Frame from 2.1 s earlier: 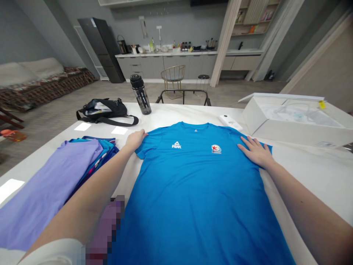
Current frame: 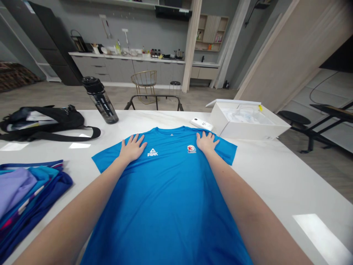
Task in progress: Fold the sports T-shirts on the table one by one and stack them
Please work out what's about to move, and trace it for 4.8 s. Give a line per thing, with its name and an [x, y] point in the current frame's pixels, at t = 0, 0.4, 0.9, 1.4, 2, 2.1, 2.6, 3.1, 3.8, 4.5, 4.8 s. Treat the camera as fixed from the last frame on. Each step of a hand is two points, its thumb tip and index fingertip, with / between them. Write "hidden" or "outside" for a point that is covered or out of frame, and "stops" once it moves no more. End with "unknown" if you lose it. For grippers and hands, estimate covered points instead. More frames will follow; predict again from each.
bright blue sports T-shirt: [168, 185] [174, 190] [179, 206] [180, 235] outside outside outside outside outside outside outside
left hand: [146, 142]/[144, 135] [152, 153]/[149, 144] [173, 193]/[170, 175] outside/[179, 243] outside outside outside outside outside unknown
right hand: [199, 132]/[204, 132] [204, 149]/[209, 142] [203, 191]/[203, 173] outside/[206, 250] outside outside outside outside outside outside outside

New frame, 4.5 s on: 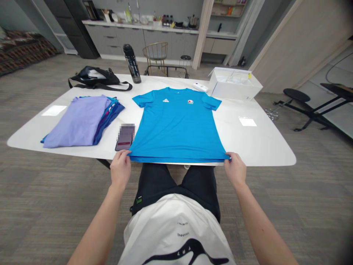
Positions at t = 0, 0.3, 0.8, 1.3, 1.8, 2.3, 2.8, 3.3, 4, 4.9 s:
left hand: [127, 156]/[132, 152] [127, 160]/[132, 157] [129, 162]/[131, 159] [130, 171]/[137, 166] [146, 102]/[147, 99] [153, 96]/[152, 95] [143, 96]/[139, 94] [166, 94]/[164, 92] [151, 90]/[150, 88] [148, 102]/[148, 99]
right hand: [228, 159]/[225, 154] [229, 162]/[227, 161] [232, 164]/[231, 163] [231, 168]/[230, 166] [211, 106]/[212, 106] [199, 96]/[202, 96] [206, 99]/[210, 97] [192, 92]/[195, 91] [198, 93]/[204, 94] [205, 104]/[208, 103]

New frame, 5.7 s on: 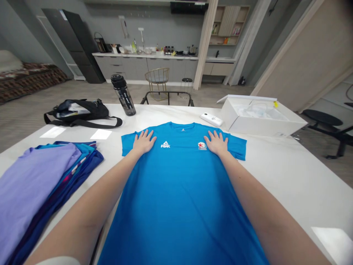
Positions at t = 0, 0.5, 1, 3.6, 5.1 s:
bright blue sports T-shirt: [183, 178] [182, 176] [182, 175] [161, 199] [166, 200]
left hand: [156, 137]/[153, 131] [169, 135]/[166, 129] [167, 130]/[164, 126] outside outside
right hand: [205, 135]/[209, 131] [193, 135]/[195, 129] [194, 131]/[197, 126] [176, 124]/[175, 124] [173, 157]/[175, 145]

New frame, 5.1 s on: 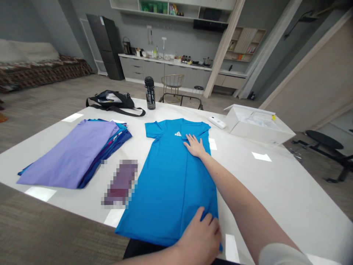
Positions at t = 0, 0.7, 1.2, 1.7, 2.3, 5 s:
bright blue sports T-shirt: [176, 168] [177, 168] [177, 170] [178, 169] [178, 165] [190, 167]
left hand: [223, 246]/[219, 230] [212, 235]/[213, 207] [160, 215]/[166, 207] [148, 155]/[151, 154] [149, 151]/[150, 151] [168, 215]/[169, 206]
right hand: [184, 142]/[186, 135] [186, 149]/[187, 141] [178, 146]/[177, 143] [145, 136]/[149, 131] [146, 128]/[154, 125] [184, 113]/[184, 112]

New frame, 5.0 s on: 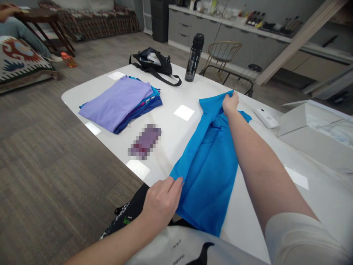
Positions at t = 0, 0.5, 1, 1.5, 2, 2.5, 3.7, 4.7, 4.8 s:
bright blue sports T-shirt: [212, 155] [212, 155] [212, 157] [210, 159] [209, 156] [209, 152] [216, 167] [213, 169] [214, 171]
left hand: [179, 186]/[181, 179] [182, 197]/[190, 191] [198, 195]/[201, 188] [220, 163]/[221, 151] [224, 121]/[224, 115] [220, 113]/[220, 108] [187, 221]/[197, 201] [165, 211]/[181, 216] [167, 213]/[182, 221]

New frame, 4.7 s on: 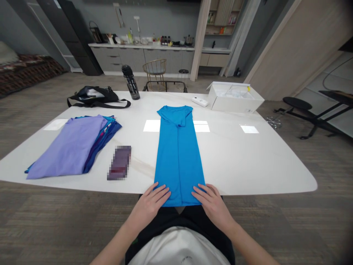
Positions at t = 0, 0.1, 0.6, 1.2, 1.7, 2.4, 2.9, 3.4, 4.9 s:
bright blue sports T-shirt: [178, 149] [178, 150] [178, 125] [177, 123] [178, 126] [178, 126] [178, 127] [180, 115] [253, 144]
left hand: [160, 200]/[173, 194] [161, 199]/[174, 196] [177, 128]/[177, 133] [172, 102]/[172, 104] [166, 104]/[165, 102] [171, 109]/[169, 105] [167, 109]/[164, 109] [173, 101]/[170, 98] [236, 120]/[233, 119]
right hand: [203, 199]/[189, 193] [202, 197]/[190, 192] [196, 130]/[191, 132] [184, 104]/[184, 105] [185, 105]/[186, 103] [182, 108]/[185, 106] [184, 110]/[187, 109] [193, 100]/[192, 98] [261, 121]/[259, 121]

